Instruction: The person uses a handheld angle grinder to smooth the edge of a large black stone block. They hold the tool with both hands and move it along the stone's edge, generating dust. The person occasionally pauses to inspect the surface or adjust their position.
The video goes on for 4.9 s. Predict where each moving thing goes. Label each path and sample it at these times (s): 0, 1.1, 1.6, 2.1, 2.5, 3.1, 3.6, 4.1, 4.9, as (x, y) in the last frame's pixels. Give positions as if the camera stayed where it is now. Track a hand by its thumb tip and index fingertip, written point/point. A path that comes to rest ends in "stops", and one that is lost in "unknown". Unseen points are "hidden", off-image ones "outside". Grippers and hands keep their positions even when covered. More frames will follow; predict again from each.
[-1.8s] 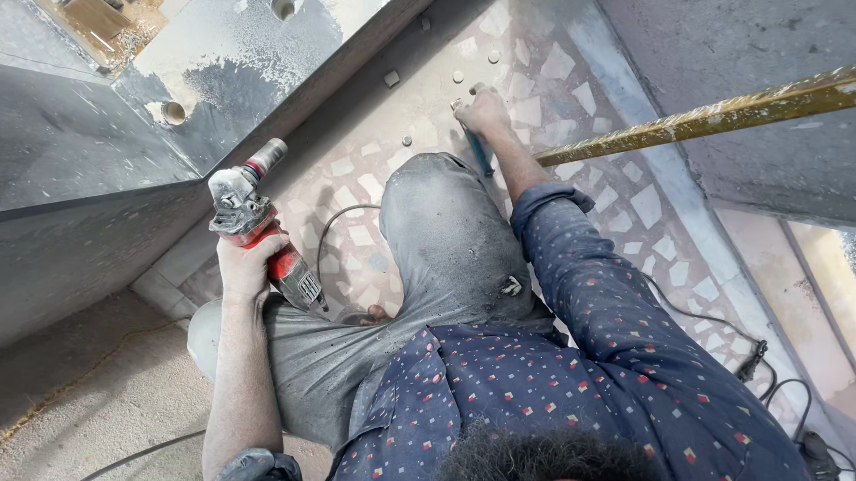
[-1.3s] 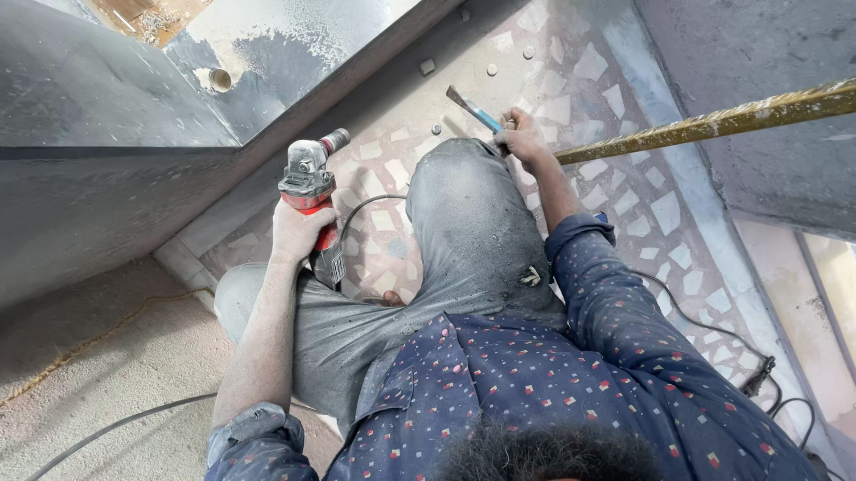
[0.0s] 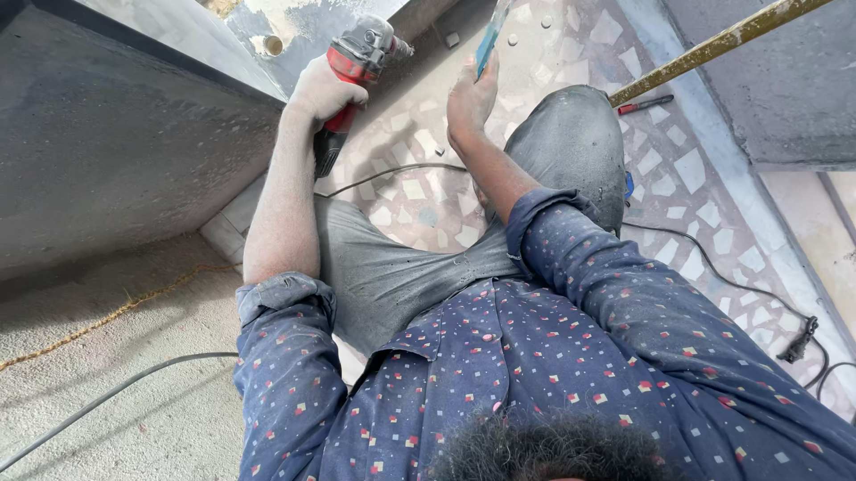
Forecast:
red angle grinder with core bit: (350, 69) (379, 53) (357, 60) (348, 63) (345, 66) (290, 73) (310, 77) (349, 68) (391, 59)
blue-handled chisel: (488, 43) (491, 49) (428, 70) (447, 54) (451, 76) (449, 67) (437, 45) (447, 53) (520, 61)
left hand: (362, 104)/(354, 81) (376, 100)/(369, 66) (355, 104)/(350, 72) (348, 107)/(340, 73) (351, 105)/(344, 70) (309, 124)/(316, 73) (320, 119)/(313, 88) (351, 118)/(346, 84) (395, 99)/(398, 67)
right hand: (470, 61)/(474, 48) (477, 72)/(478, 56) (424, 90)/(420, 76) (442, 71)/(443, 57) (443, 86)/(448, 70) (443, 82)/(445, 65) (443, 69)/(447, 40) (456, 77)/(466, 49) (511, 82)/(529, 64)

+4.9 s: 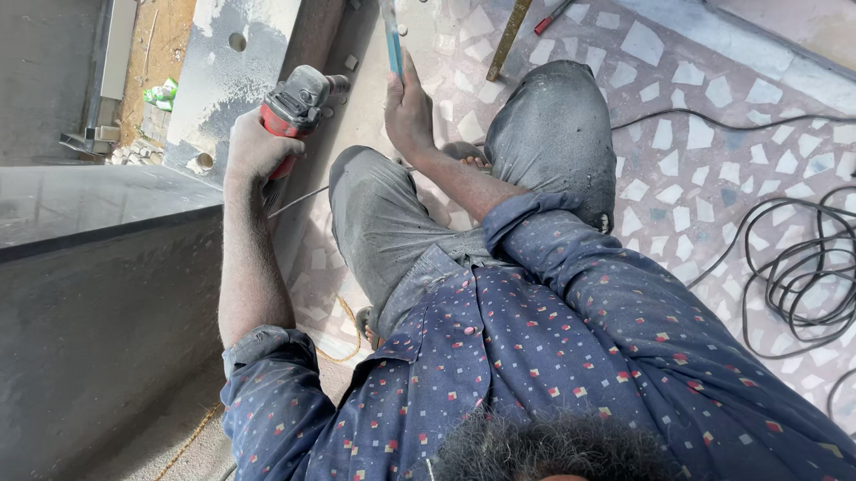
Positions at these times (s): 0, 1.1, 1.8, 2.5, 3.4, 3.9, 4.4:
red angle grinder with core bit: (285, 118) (357, 137) (361, 147) (361, 147) hidden hidden hidden
blue-handled chisel: (395, 51) (424, 92) (429, 97) (429, 97) hidden hidden hidden
left hand: (303, 150)/(292, 122) (367, 152)/(339, 115) (379, 226)/(365, 206) (531, 206)/(499, 199) outside outside outside
right hand: (387, 78)/(399, 51) (415, 124)/(418, 110) (777, 288)/(780, 288) outside outside outside outside

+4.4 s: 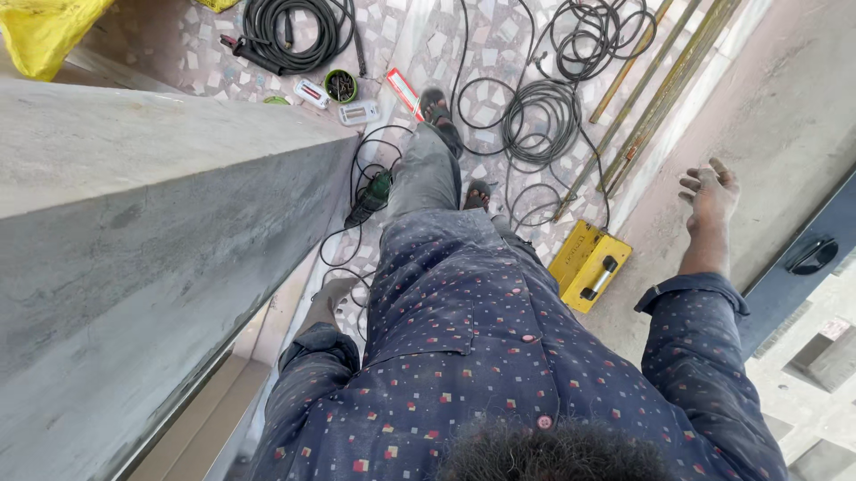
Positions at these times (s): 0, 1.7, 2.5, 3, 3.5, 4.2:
black smartphone: hidden (256, 142) (223, 102) outside outside outside
right hand: (699, 159)/(707, 151) (259, 117)/(242, 124) (226, 89)/(228, 93) outside outside outside

